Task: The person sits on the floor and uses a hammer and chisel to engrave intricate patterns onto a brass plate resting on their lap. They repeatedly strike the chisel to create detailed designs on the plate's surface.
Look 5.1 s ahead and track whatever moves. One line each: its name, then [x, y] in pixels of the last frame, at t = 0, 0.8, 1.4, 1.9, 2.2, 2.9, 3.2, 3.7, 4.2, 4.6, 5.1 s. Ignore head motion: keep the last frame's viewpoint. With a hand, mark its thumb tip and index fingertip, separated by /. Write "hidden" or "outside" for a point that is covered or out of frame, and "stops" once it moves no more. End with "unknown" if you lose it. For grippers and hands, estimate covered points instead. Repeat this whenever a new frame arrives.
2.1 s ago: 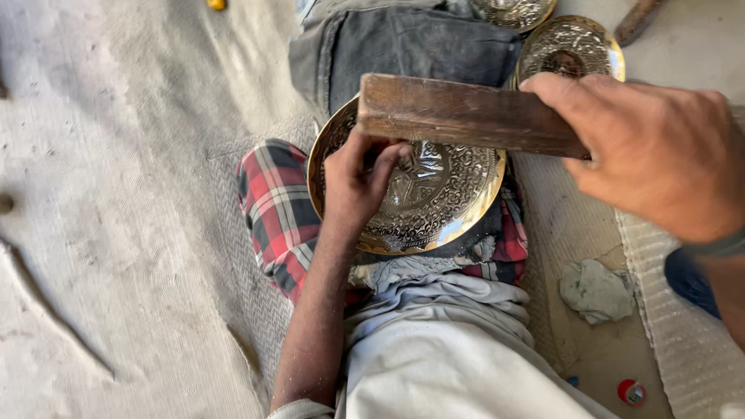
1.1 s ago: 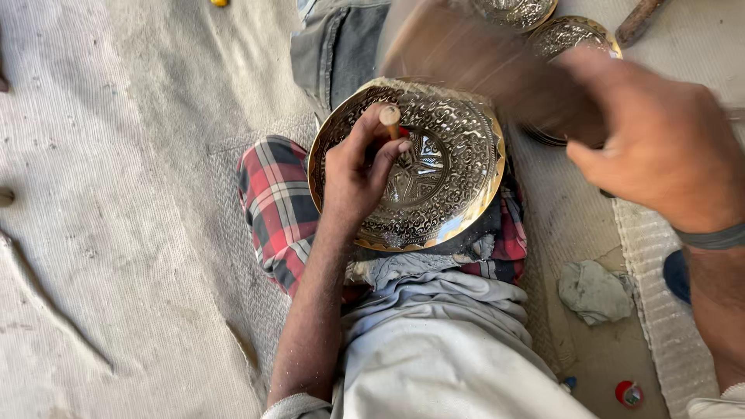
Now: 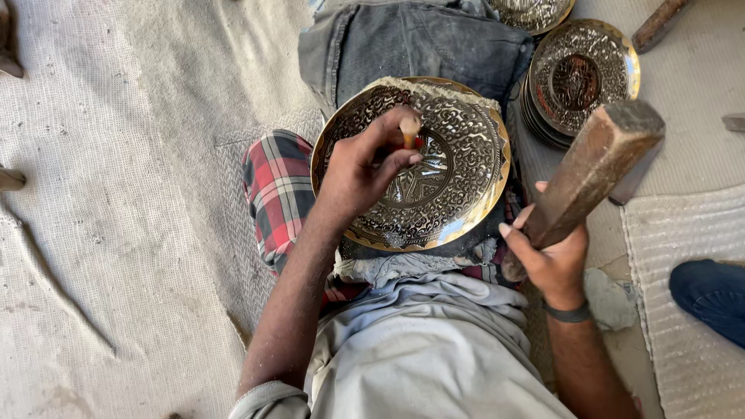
wooden bar mallet: [576, 186] [541, 113] [546, 136] [566, 108] [563, 94] [659, 90] [538, 120] [545, 139] [546, 142] [561, 156] [559, 79]
orange-handled chisel: [411, 141] [417, 135] [419, 139] [415, 133] [413, 133] [415, 130] [418, 131] [416, 137] [410, 132] [413, 114] [409, 117]
left hand: [417, 160]/[412, 112] [422, 154]/[416, 103] [425, 157]/[422, 108] [422, 152]/[417, 99] [420, 152]/[409, 101] [421, 151]/[412, 99] [422, 155]/[415, 105] [425, 155]/[417, 103] [414, 151]/[408, 110] [421, 130]/[410, 84] [419, 132]/[408, 87]
right hand: [504, 226]/[535, 188] [563, 162]/[579, 92] [575, 171]/[586, 101] [567, 161]/[597, 109] [577, 158]/[603, 89] [571, 143]/[606, 93] [576, 156]/[582, 98] [570, 168]/[587, 115] [568, 181]/[578, 112] [518, 219]/[552, 168] [598, 135]/[605, 54]

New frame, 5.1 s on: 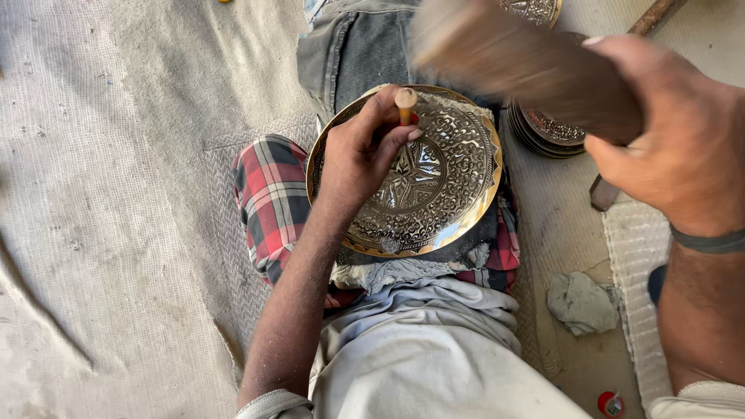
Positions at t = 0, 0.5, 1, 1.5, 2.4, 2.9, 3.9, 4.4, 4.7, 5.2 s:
wooden bar mallet: [553, 81] [532, 112] [541, 88] [540, 110] [534, 118] [534, 125] hidden hidden hidden [511, 207]
orange-handled chisel: [405, 118] [407, 116] [404, 116] [406, 127] [406, 132] [406, 142] [243, 190] [271, 165] [269, 115] [316, 160]
left hand: [414, 132]/[404, 87] [417, 135]/[399, 84] [412, 132]/[395, 86] [416, 140]/[401, 95] [416, 148]/[397, 106] [417, 150]/[404, 122] [257, 191]/[233, 172] [283, 169]/[273, 149] [281, 120]/[257, 85] [336, 176]/[322, 158]
right hand: [589, 137]/[598, 58] [598, 152]/[581, 80] [585, 162]/[596, 70] [590, 155]/[579, 77] [589, 156]/[577, 91] [586, 162]/[567, 92] [528, 237]/[534, 217] [470, 129]/[479, 122] [460, 182]/[472, 189] [514, 215]/[521, 208]

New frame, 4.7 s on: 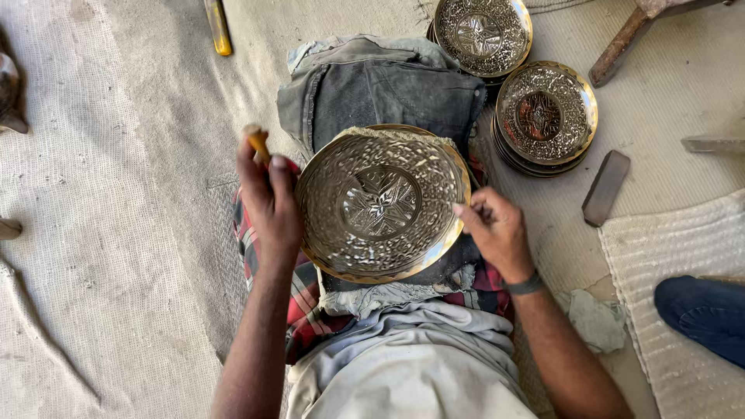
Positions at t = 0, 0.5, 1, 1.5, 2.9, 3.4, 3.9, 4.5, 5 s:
wooden bar mallet: hidden [511, 227] [528, 266] [564, 131] [564, 116] [530, 148] [661, 146] [537, 156] [636, 115]
orange-handled chisel: [267, 157] [304, 197] [405, 160] [411, 151] [419, 150] [421, 151] [421, 154] [419, 158] [414, 152]
left hand: [277, 161]/[255, 132] [324, 210]/[308, 196] [414, 174]/[399, 141] [417, 168]/[407, 132] [423, 168]/[415, 126] [426, 164]/[422, 122] [426, 171]/[418, 130] [422, 174]/[419, 128] [417, 168]/[414, 127]
right hand: [452, 207]/[464, 213] [515, 235]/[522, 227] [518, 268]/[531, 253] [551, 184]/[581, 153] [561, 174]/[580, 131] [581, 191]/[586, 132] [591, 175]/[643, 115] [579, 179]/[583, 124] [576, 166]/[602, 139]

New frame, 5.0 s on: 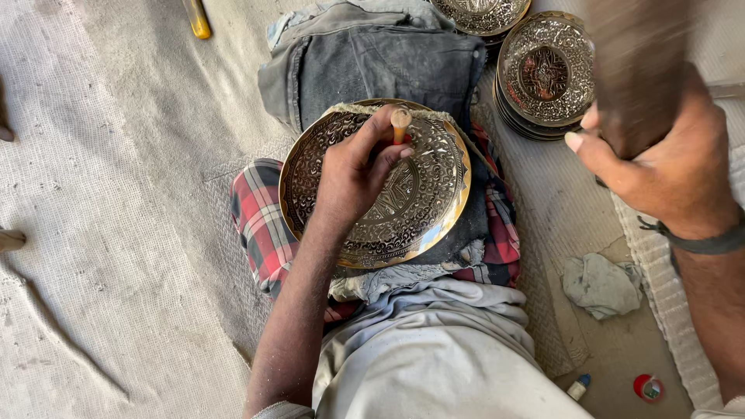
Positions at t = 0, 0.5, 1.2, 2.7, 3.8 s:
wooden bar mallet: [638, 70] [603, 77] [537, 121] [539, 134] [537, 135]
right hand: [574, 133]/[600, 101] [562, 142]/[587, 100] [577, 154]/[581, 87] [562, 163]/[573, 117] [553, 161]/[568, 98]

